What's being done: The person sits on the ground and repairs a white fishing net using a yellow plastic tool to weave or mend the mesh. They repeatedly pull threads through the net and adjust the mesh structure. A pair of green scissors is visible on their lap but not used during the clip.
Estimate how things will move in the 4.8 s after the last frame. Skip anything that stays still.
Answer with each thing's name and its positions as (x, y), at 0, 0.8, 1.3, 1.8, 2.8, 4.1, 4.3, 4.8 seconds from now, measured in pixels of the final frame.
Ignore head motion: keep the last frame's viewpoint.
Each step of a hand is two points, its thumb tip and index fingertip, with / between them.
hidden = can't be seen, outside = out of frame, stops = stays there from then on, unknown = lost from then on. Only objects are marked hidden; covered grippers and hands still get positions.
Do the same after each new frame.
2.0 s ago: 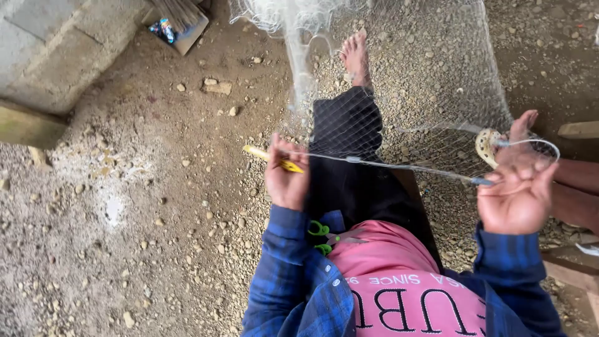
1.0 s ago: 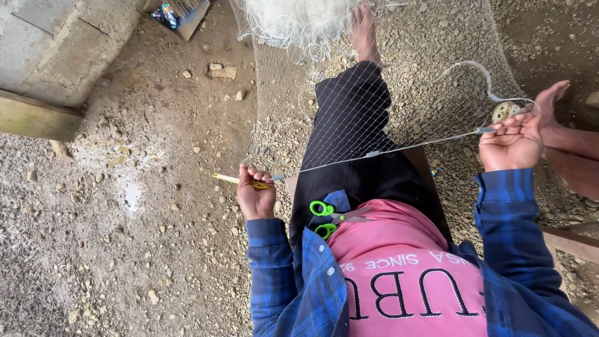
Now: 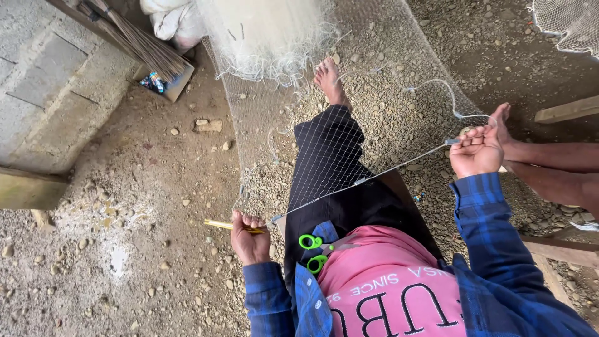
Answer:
white fishing net: (337, 108) (297, 77) (300, 81) (327, 49) (353, 6) (355, 22) (356, 18) (362, 4)
yellow plastic netting needle: (234, 227) (214, 233) (227, 203) (244, 196) (247, 173) (324, 265) (321, 262) (293, 187)
green-handled scissors: (325, 251) (325, 251) (325, 251) (325, 251) (325, 251) (325, 248) (323, 250) (305, 174)
left hand: (236, 214)/(238, 216) (221, 225)/(222, 219) (231, 195)/(234, 191) (251, 190)/(251, 189) (257, 171)/(260, 162) (319, 263)/(328, 245) (309, 261)/(316, 236) (295, 200)/(288, 162)
right hand: (492, 125)/(484, 131) (435, 52)/(441, 42) (410, 76)/(351, 120) (469, 16)/(464, 15) (458, 32)/(450, 44) (454, 42)/(453, 52) (454, 40)/(449, 49) (436, 55)/(431, 62)

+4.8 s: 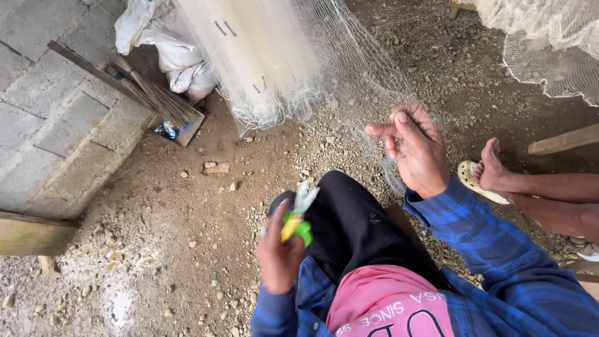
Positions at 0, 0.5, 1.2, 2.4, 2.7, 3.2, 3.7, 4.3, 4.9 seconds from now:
white fishing net: (337, 80) (327, 73) (332, 82) (349, 85) (352, 85) (350, 94) (352, 97) (349, 88) (343, 97)
yellow plastic netting needle: (291, 227) (341, 184) (338, 192) (373, 203) (375, 201) (378, 202) (297, 251) (321, 291) (342, 187)
green-handled scissors: (299, 215) (329, 155) (328, 163) (376, 171) (379, 169) (376, 164) (305, 245) (323, 286) hidden
left hand: (294, 239)/(286, 205) (337, 174)/(325, 148) (342, 186)/(328, 158) (368, 195)/(348, 173) (366, 200)/(349, 172) (365, 203)/(353, 174) (309, 256)/(301, 257) (325, 301)/(320, 295) (340, 172)/(346, 161)
right hand: (400, 115)/(396, 120) (394, 121)/(387, 126) (402, 121)/(394, 129) (408, 132)/(403, 137) (408, 133)/(402, 137) (405, 133)/(397, 137) (419, 119)/(414, 124) (428, 105)/(422, 111) (412, 122)/(406, 124)

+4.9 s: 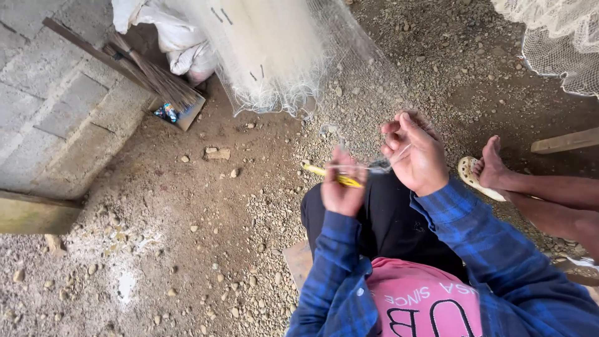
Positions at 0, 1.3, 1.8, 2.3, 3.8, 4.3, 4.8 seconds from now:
white fishing net: (337, 84) (345, 88) (342, 85) (328, 84) (333, 96) (333, 89) (331, 89)
yellow plastic netting needle: (332, 176) (328, 198) (350, 148) (328, 155) (335, 138) (351, 142) (357, 141)
left hand: (331, 160)/(337, 150) (325, 208)/(328, 195) (344, 159)/(346, 143) (326, 155)/(335, 147) (334, 143)/(351, 134) (346, 149)/(351, 139) (352, 145)/(357, 132)
right hand: (404, 115)/(398, 117) (404, 126)/(394, 121) (405, 127)/(394, 126) (402, 119)/(392, 119) (407, 118)/(398, 119) (402, 123)/(390, 123) (387, 132)/(379, 127)

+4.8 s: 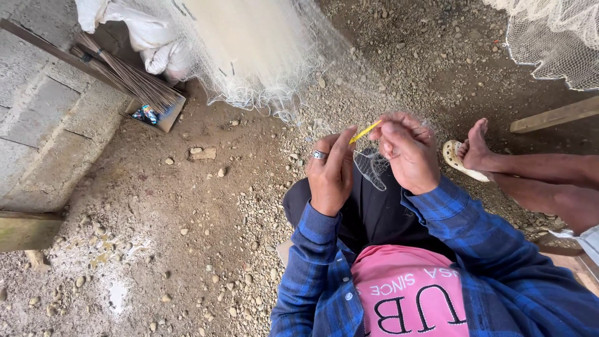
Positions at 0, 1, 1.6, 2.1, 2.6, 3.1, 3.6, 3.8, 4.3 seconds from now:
white fishing net: (323, 84) (315, 93) (302, 96) (287, 91) (289, 93) (292, 100) (291, 97) stops
yellow plastic netting needle: (356, 139) (480, 219) (496, 241) (507, 256) (512, 260) (520, 269) (522, 271) (521, 271) (315, 158)
left hand: (350, 143)/(355, 128) (492, 229)/(498, 229) (510, 251)/(514, 250) (526, 272)/(535, 267) (533, 282)/(548, 279) (550, 292)/(558, 295) (554, 299)/(567, 301) (556, 299)/(567, 300) (305, 177)/(309, 160)
right hand: (385, 126)/(376, 122) (373, 148)/(370, 138) (358, 144)/(359, 137) (340, 138)/(338, 132) (340, 137)/(337, 130) (345, 139)/(344, 132) (343, 139)/(342, 132) (342, 139)/(341, 133) (342, 138)/(339, 137)

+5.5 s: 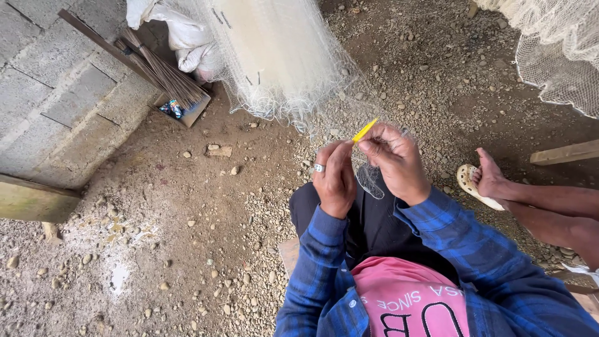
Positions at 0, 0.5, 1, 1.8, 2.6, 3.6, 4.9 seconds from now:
yellow plastic netting needle: (358, 137) (295, 137) (340, 183) (344, 232) (348, 165) (352, 134) (359, 196)
left hand: (346, 150)/(350, 140) (295, 143)/(306, 135) (360, 186)/(368, 177) (341, 241)/(343, 222) (338, 175)/(343, 162) (350, 142)/(347, 126) (382, 197)/(398, 199)
right hand: (362, 143)/(359, 142) (355, 146)/(350, 147) (363, 146)/(353, 146) (368, 160)/(365, 156) (372, 153)/(367, 154) (354, 149)/(352, 145) (374, 152)/(372, 156)

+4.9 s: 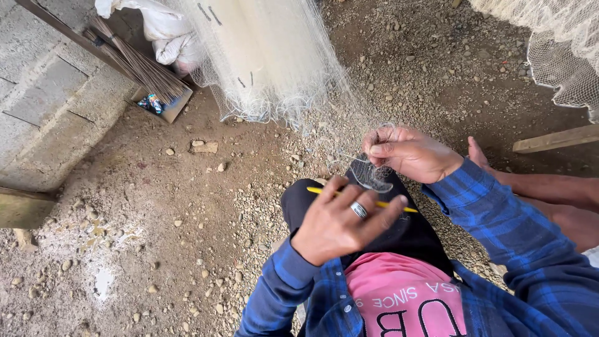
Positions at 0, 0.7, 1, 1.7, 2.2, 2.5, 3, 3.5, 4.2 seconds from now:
yellow plastic netting needle: (361, 199) (355, 231) (385, 240) (401, 245) (340, 165) (342, 163) (350, 143) (311, 173) (338, 261)
left hand: (385, 200)/(402, 201) (353, 241)/(353, 219) (384, 243)/(390, 222) (397, 247)/(408, 224) (335, 174)/(344, 158) (335, 173)/(347, 157) (351, 149)/(350, 135) (329, 172)/(338, 164) (335, 269)/(344, 271)
right hand: (371, 150)/(369, 154) (358, 156)/(355, 158) (360, 161)/(357, 163) (367, 162)/(364, 155) (378, 139)/(368, 150) (378, 141)/(370, 152) (358, 144)/(349, 153) (351, 144)/(347, 155) (362, 153)/(358, 156)

